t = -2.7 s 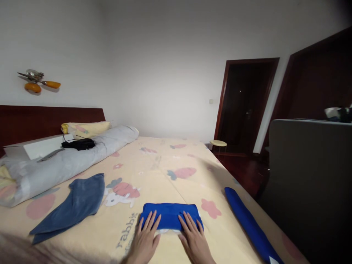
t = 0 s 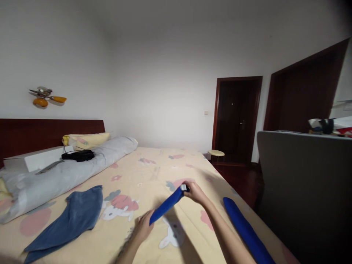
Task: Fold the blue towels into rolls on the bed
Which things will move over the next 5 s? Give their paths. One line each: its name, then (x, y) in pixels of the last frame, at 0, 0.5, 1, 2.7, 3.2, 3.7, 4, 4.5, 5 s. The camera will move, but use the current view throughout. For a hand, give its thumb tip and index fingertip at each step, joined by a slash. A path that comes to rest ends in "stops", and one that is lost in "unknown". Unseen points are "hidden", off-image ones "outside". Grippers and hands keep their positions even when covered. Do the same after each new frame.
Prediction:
bright blue towel: (168, 204) (178, 225) (194, 203) (261, 229) stops
grey-blue towel with lettering: (73, 219) (73, 219) (73, 219) (73, 219) (74, 215) (150, 234) (158, 235) (158, 228) (159, 230)
left hand: (152, 225)/(156, 209) outside/(179, 243) outside/(175, 233) (125, 233)/(130, 224) (95, 219)/(98, 216) (175, 246)/(180, 242) outside/(172, 259) (150, 256)/(154, 251) (148, 246)/(148, 233)
right hand: (186, 193)/(183, 188) (180, 199)/(176, 192) (203, 178)/(198, 173) unknown

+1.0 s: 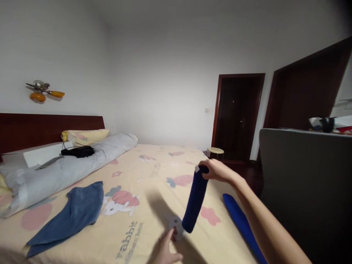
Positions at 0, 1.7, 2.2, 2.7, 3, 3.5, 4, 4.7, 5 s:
bright blue towel: (195, 199) (260, 223) stops
grey-blue towel with lettering: (74, 213) (74, 213) (75, 211) (151, 229) (159, 230) (159, 223) (160, 225) (176, 227) (175, 228)
left hand: (177, 260)/(175, 227) (126, 228)/(131, 219) (95, 214)/(98, 211) (175, 240)/(180, 236) outside/(172, 252) (151, 249)/(155, 245) (149, 240)/(149, 228) (123, 240)/(130, 236) (120, 241)/(125, 239)

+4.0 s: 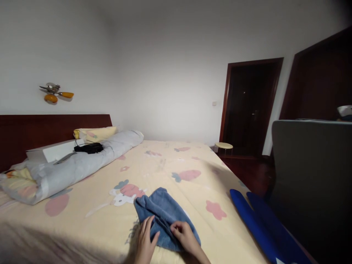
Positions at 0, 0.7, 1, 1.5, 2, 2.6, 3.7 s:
grey-blue towel with lettering: (165, 217) (180, 219) (179, 220) (177, 218) (175, 220) (176, 222) (176, 200)
left hand: (155, 230)/(154, 219) (131, 228)/(138, 225) (128, 229)/(133, 228) unknown
right hand: (170, 226)/(170, 234) (231, 217)/(229, 222) (237, 232)/(240, 230) (219, 231)/(216, 227) (243, 222)/(238, 218) (234, 213)/(238, 218) (227, 186)/(228, 188)

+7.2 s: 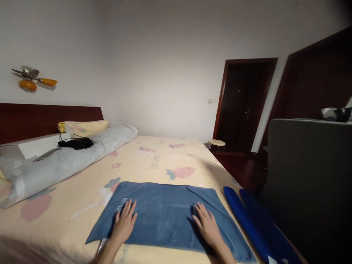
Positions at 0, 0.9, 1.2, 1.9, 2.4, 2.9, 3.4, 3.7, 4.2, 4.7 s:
left hand: (134, 214)/(135, 202) (128, 190)/(126, 186) (136, 189)/(138, 183) (136, 189)/(133, 184) (159, 208)/(161, 197) (116, 225)/(115, 212) (100, 232)/(101, 216) (109, 228)/(111, 211) (166, 233)/(165, 217) (97, 245)/(99, 228)
right hand: (194, 218)/(194, 207) (204, 195)/(206, 190) (202, 192)/(204, 187) (203, 195)/(206, 189) (171, 208)/(171, 199) (210, 229)/(213, 215) (222, 235)/(223, 219) (219, 232)/(222, 219) (173, 234)/(172, 218) (224, 247)/(223, 230)

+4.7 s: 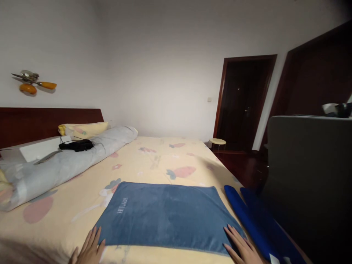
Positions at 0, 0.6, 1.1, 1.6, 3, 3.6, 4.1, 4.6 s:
grey-blue towel with lettering: (168, 215) (168, 215) (168, 215) (168, 215) (167, 214) (168, 211) (171, 209) (171, 189)
left hand: (99, 246)/(101, 229) (164, 202)/(166, 193) (130, 192)/(125, 186) (126, 189)/(123, 185) (170, 186)/(171, 185) unknown
right hand: (226, 247)/(225, 229) (173, 204)/(170, 194) (205, 195)/(209, 189) (205, 195)/(210, 189) unknown

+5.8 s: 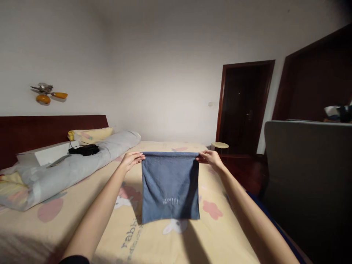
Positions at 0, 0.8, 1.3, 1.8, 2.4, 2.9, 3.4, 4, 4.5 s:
grey-blue towel with lettering: (171, 186) (173, 207) (174, 223) (173, 226) stops
left hand: (143, 153)/(141, 154) (143, 228)/(142, 228) (135, 255)/(136, 254) (151, 249)/(160, 236) (153, 246)/(153, 229) (170, 218)/(171, 206) (154, 212)/(155, 202) (158, 198)/(157, 191) (173, 221)/(173, 209)

